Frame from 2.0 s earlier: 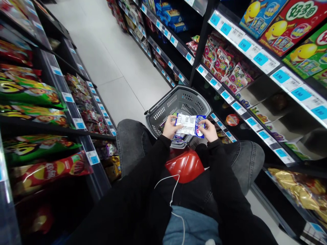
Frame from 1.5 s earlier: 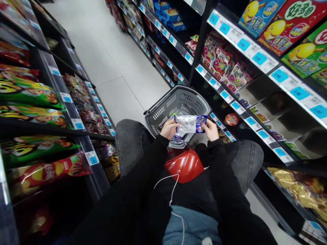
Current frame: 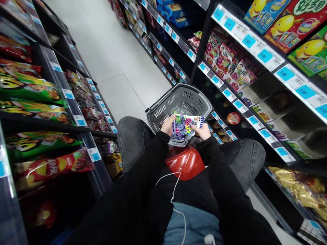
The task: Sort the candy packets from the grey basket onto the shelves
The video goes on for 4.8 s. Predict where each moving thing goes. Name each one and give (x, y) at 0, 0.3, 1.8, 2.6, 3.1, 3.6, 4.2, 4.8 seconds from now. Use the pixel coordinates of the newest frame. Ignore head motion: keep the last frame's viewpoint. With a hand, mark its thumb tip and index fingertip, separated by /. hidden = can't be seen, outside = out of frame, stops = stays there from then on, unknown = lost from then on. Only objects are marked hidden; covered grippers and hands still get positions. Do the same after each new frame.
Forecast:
purple grape candy packet: (187, 125) (178, 127) (178, 133) (178, 133) hidden hidden hidden hidden
yellow candy packet: hidden hidden hidden hidden (212, 115) (194, 121) (193, 123) (194, 124)
left hand: (178, 114)/(180, 115) (171, 116)/(168, 114) (180, 119)/(180, 120) (184, 121)/(183, 121) (187, 119)/(194, 127) (186, 117)/(187, 124) (182, 115)/(190, 122) (189, 126)/(187, 117)
right hand: (190, 125)/(191, 124) (183, 134)/(179, 131) unknown

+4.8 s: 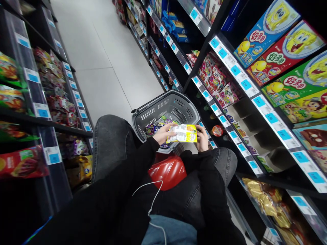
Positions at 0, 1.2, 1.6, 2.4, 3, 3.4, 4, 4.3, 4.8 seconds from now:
yellow candy packet: (182, 133) (179, 133) (181, 133) (181, 130) (181, 132) (179, 133) (181, 129) (179, 130) (176, 130)
left hand: (177, 134)/(177, 126) (175, 135)/(173, 133) (176, 133)/(171, 129) (176, 131)/(178, 129) (178, 133)/(178, 129) (175, 133)/(175, 129) (172, 125)/(172, 124) (172, 124)/(170, 126) (162, 118)/(162, 118)
right hand: (195, 131)/(193, 126) (185, 137)/(182, 136) (185, 134)/(185, 134) (191, 130)/(191, 124) (186, 134)/(186, 131) (185, 134)/(184, 135) unknown

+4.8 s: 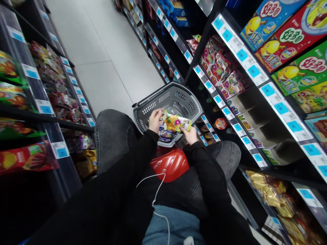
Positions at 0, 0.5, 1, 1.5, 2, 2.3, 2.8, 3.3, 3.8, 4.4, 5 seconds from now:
yellow candy packet: (177, 123) (164, 140) (164, 139) hidden hidden hidden hidden hidden hidden hidden hidden
pink peach candy packet: (231, 85) (231, 85) (231, 85) (231, 85) (229, 84) (210, 99) (184, 123) (183, 126) (181, 125) (181, 124) (182, 122)
left hand: (162, 111)/(162, 112) (157, 113)/(159, 113) (163, 116)/(164, 116) (169, 117)/(170, 118) (169, 118)/(170, 118) (173, 116)/(176, 121) (177, 124)/(176, 116) (179, 129)/(176, 123) (176, 127)/(173, 125) (176, 124)/(173, 122) (175, 119)/(173, 118)
right hand: (179, 129)/(179, 128) (167, 141)/(165, 140) (169, 140)/(167, 142) (239, 88)/(242, 82) (239, 85)/(235, 86) (224, 103)/(221, 102) (199, 122)/(195, 117) (189, 129)/(188, 126) (188, 128)/(184, 126) (188, 126)/(186, 128) (189, 123)/(192, 120)

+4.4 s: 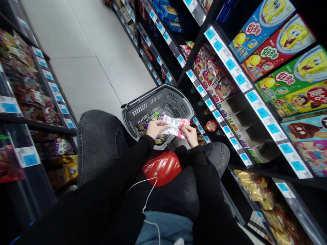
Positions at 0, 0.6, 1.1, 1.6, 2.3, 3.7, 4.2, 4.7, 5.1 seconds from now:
pink peach candy packet: (175, 127) (176, 125) (175, 131) (175, 131) (164, 127) hidden hidden hidden hidden
pink peach candy packet: hidden hidden hidden hidden (223, 89) hidden (182, 119) (175, 124) (174, 126)
left hand: (170, 126)/(167, 125) (168, 122)/(167, 120) (170, 126)/(173, 122) (168, 121)/(168, 121) (152, 111)/(156, 113) (162, 119)/(164, 121) (166, 118)/(174, 123) (169, 126)/(171, 118) (171, 129)/(170, 122)
right hand: (181, 128)/(179, 130) (182, 126)/(185, 123) (186, 132)/(186, 133) (182, 129)/(182, 124) (172, 129)/(172, 131) unknown

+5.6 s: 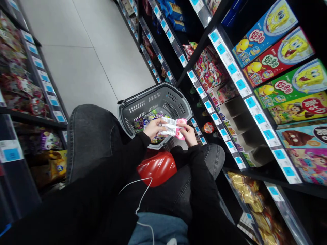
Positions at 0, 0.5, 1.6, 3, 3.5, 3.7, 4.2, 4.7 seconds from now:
left hand: (169, 130)/(165, 124) (170, 131)/(168, 126) (168, 126)/(160, 122) (163, 116)/(165, 120) (169, 129)/(174, 135) (170, 129)/(171, 127) (167, 119)/(168, 122) (159, 116)/(159, 116)
right hand: (179, 130)/(177, 126) (177, 131)/(175, 128) (175, 129)/(176, 130) (180, 125)/(180, 124) (182, 132)/(180, 133) (187, 130)/(183, 128) (177, 127)/(177, 127) (175, 124)/(173, 125)

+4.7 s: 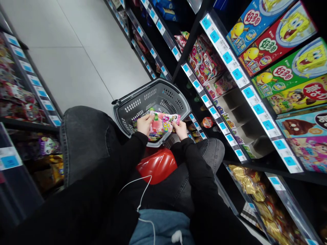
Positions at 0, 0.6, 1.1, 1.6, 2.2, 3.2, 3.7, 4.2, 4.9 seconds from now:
pink peach candy packet: (165, 122) (153, 129) hidden hidden hidden hidden hidden hidden hidden
pink peach candy packet: hidden (220, 84) (220, 84) (219, 85) (195, 96) (169, 126) (168, 126) (168, 124) (169, 123)
left hand: (154, 113)/(154, 114) (153, 117)/(155, 117) (157, 119)/(159, 120) (158, 120)/(160, 121) (161, 117)/(166, 122) (167, 127)/(168, 122) (166, 128)/(165, 125) (165, 125)/(165, 124) (165, 126)/(164, 117)

